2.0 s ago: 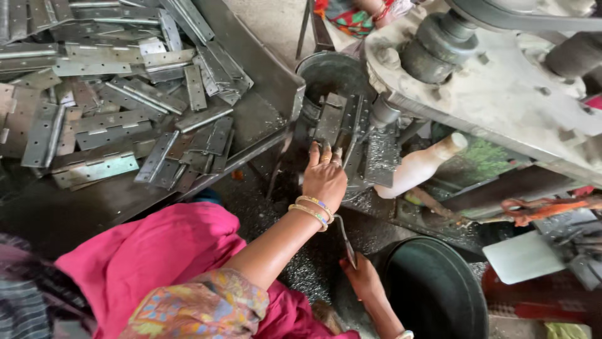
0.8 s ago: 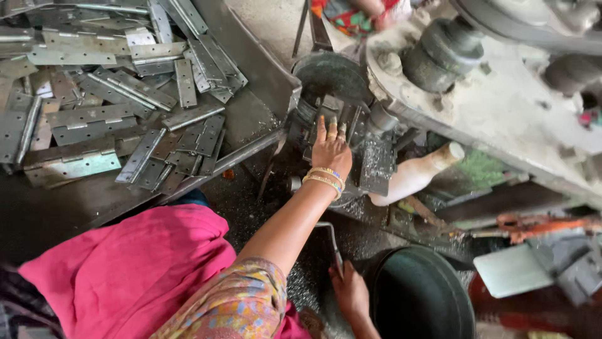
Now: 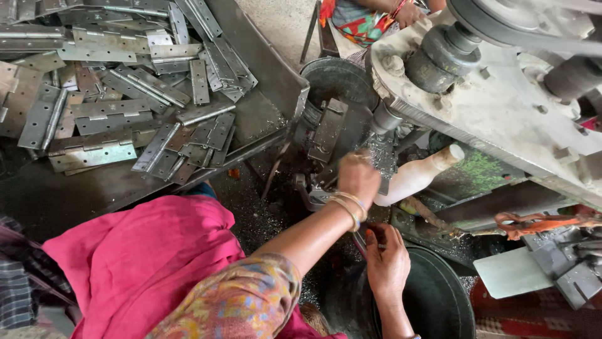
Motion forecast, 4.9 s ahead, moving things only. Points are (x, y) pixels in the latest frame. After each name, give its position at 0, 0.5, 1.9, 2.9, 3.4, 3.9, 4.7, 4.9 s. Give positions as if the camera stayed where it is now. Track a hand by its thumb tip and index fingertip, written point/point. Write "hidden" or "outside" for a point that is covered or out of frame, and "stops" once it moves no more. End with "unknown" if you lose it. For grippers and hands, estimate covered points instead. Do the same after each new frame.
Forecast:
bent metal lever handle: (357, 239) (349, 231) (349, 226) (343, 236) (356, 213) (351, 210) (352, 213) (350, 217)
steel butt hinge: (356, 156) (352, 150) (355, 116) (357, 115) hidden hidden hidden hidden
steel butt hinge: (206, 113) (206, 113) (206, 113) (206, 113) (192, 91) (186, 79) (194, 76) (279, 98)
left hand: (358, 175)/(352, 168) (342, 173)/(336, 174) (357, 120)/(353, 102) (341, 134)/(339, 125) (221, 103)/(192, 80) (188, 85)/(187, 84) (213, 85)/(213, 78) (278, 122)/(281, 114)
right hand: (371, 232)/(377, 227) (351, 248)/(361, 241) (349, 249)/(360, 245) (340, 260)/(347, 258) (375, 222)/(380, 218) (366, 203)/(370, 203) (366, 214)/(371, 214) (364, 226)/(370, 228)

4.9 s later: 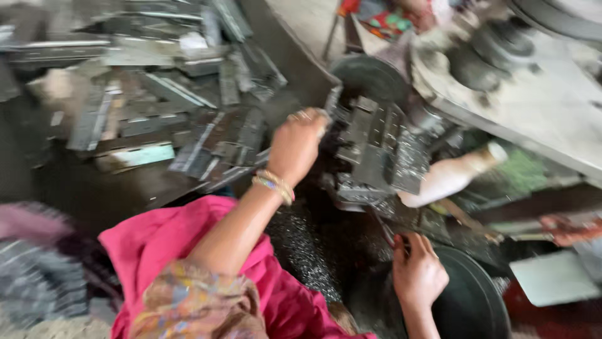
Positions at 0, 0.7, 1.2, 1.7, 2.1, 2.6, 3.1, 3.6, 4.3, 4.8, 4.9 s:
bent metal lever handle: (384, 229) (372, 242) (375, 233) (370, 241) (370, 241) (371, 240) (394, 230) (388, 227) (374, 240) (374, 240) (377, 235)
steel butt hinge: (322, 122) (392, 125) (390, 124) (390, 134) (393, 135) (394, 122) (410, 185) (387, 166) (391, 143) (394, 131) (395, 129)
left hand: (314, 138)/(317, 130) (369, 184)/(375, 166) (376, 176)/(371, 156) (373, 168)/(371, 159) (383, 156)/(380, 145) (384, 149)/(384, 134) (401, 184)/(410, 176) (392, 186)/(383, 172) (381, 163)/(374, 155) (393, 152)/(389, 142) (393, 153)/(389, 145)
right hand: (398, 239)/(404, 241) (375, 263)/(385, 256) (374, 265)/(375, 264) (374, 258)/(381, 261) (374, 260)/(378, 261) (367, 260)/(373, 263) (405, 233)/(416, 224) (401, 240)/(404, 227) (378, 258)/(383, 255) (374, 259)/(379, 259) (377, 261)/(382, 259)

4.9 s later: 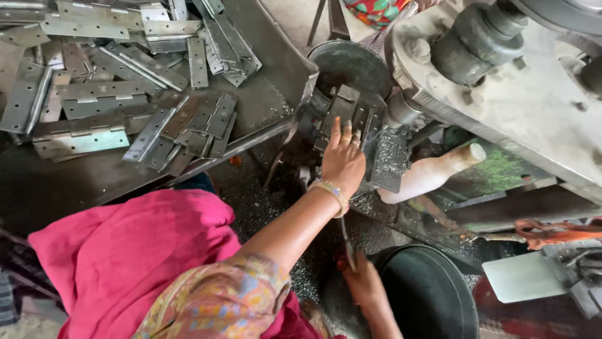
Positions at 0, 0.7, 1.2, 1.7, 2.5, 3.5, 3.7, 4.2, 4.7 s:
bent metal lever handle: (345, 235) (357, 227) (353, 218) (354, 224) (344, 236) (353, 226) (343, 234) (360, 223) (360, 230)
dark steel butt hinge: (214, 115) (221, 109) (226, 104) (309, 130) (364, 113) (368, 115) (371, 108) (359, 160) (357, 145)
left hand: (362, 153)/(359, 144) (263, 124)/(260, 127) (221, 107)/(220, 96) (298, 123)/(302, 116) (346, 170)/(340, 164) (358, 145)/(354, 135) (357, 143)/(355, 133) (353, 173)/(361, 165) (368, 168)/(359, 165)
right hand: (343, 262)/(348, 260) (377, 235)/(385, 224) (378, 220)/(382, 214) (374, 224)/(381, 222) (339, 255)/(347, 252) (352, 255)/(361, 254) (347, 256)/(352, 255) (372, 228)/(381, 221) (373, 230)/(378, 225)

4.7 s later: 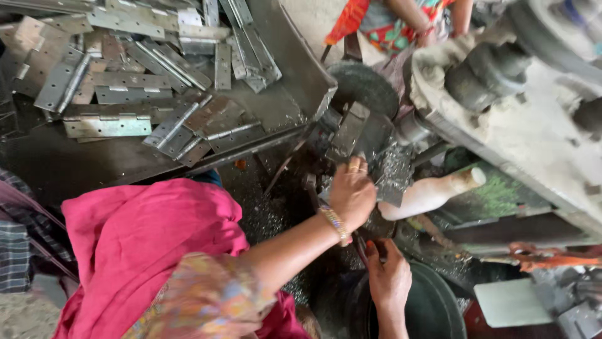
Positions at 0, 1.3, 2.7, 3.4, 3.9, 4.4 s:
bent metal lever handle: (358, 245) (343, 248) (358, 229) (359, 236) (358, 232) (352, 239)
dark steel butt hinge: (362, 165) (375, 141) hidden hidden hidden hidden
steel butt hinge: (235, 135) (235, 135) (241, 113) (305, 114) (375, 135) (375, 131)
left hand: (371, 188)/(363, 184) (369, 168)/(364, 158) (228, 102)/(225, 94) (289, 128)/(291, 112) (362, 187)/(357, 165) (351, 180)/(351, 168)
right hand: (370, 246)/(375, 242) (343, 266)/(350, 265) (384, 228)/(392, 226) (379, 238)/(385, 233) (367, 253)/(372, 239) (350, 265)/(353, 268)

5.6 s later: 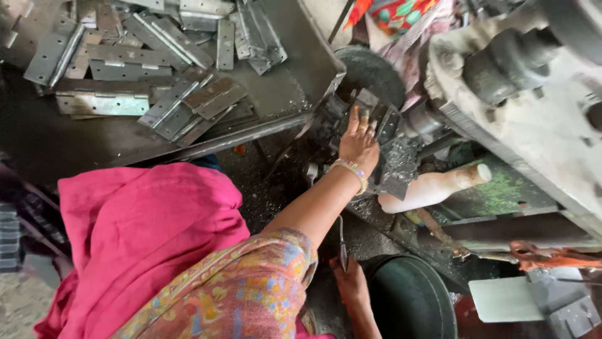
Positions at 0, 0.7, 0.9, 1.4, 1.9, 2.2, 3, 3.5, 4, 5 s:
bent metal lever handle: (341, 237) (363, 243) (358, 236) (354, 242) (342, 242) (341, 242) (347, 235) (358, 234) (356, 229) (341, 240)
steel butt hinge: (383, 125) (385, 156) (370, 170) (367, 163) (371, 151) (376, 142) (385, 123) hidden hidden hidden
rusty steel butt hinge: (215, 97) (215, 97) (215, 97) (215, 97) (215, 97) (215, 97) (215, 97) (215, 97) (221, 85) (383, 126)
left hand: (364, 153)/(363, 144) (381, 178)/(377, 173) (366, 187)/(361, 179) (360, 180)/(358, 161) (365, 171)/(360, 160) (366, 166)/(360, 151) (372, 153)/(369, 143) (273, 114)/(270, 120) (223, 92)/(220, 91) (362, 182)/(359, 162)
right hand: (333, 258)/(341, 260) (375, 240)/(381, 228) (368, 242)/(372, 231) (348, 254)/(360, 241) (336, 258)/(341, 263) (336, 253)/(343, 257) (342, 257)/(346, 260) (376, 238)/(386, 230) (378, 232)/(386, 226) (336, 256)/(343, 256)

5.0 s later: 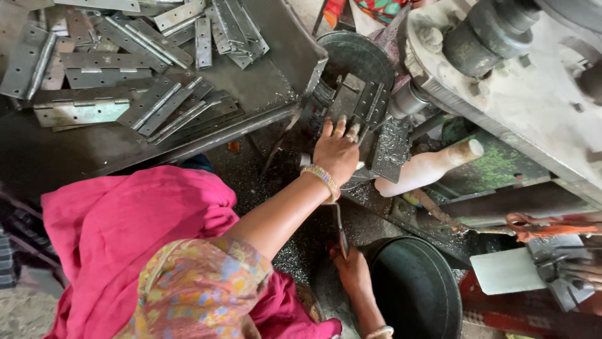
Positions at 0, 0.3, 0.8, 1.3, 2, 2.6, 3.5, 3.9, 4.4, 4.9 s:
bent metal lever handle: (340, 226) (350, 218) (353, 219) (343, 220) (359, 222) (355, 215) (350, 219) (353, 219) (344, 220) (354, 220)
rusty steel butt hinge: (371, 108) (369, 109) (369, 111) (373, 106) (398, 143) (362, 138) (363, 125) (368, 116) (374, 108) hidden
left hand: (354, 167)/(350, 147) (339, 160)/(343, 146) (355, 149)/(354, 135) (362, 135)/(357, 127) (387, 162)/(393, 153) (354, 164)/(348, 157) (350, 157)/(343, 153) (358, 146)/(353, 137) (361, 136)/(359, 126) (255, 111)/(253, 116)
right hand: (336, 242)/(343, 241) (349, 245)/(352, 243) (346, 245)/(351, 247) (342, 244)/(348, 245) (373, 214)/(383, 208) (365, 225)/(375, 217) (345, 240)/(345, 243) (347, 242)/(351, 249) (341, 243)/(349, 248) (375, 222)/(383, 217)

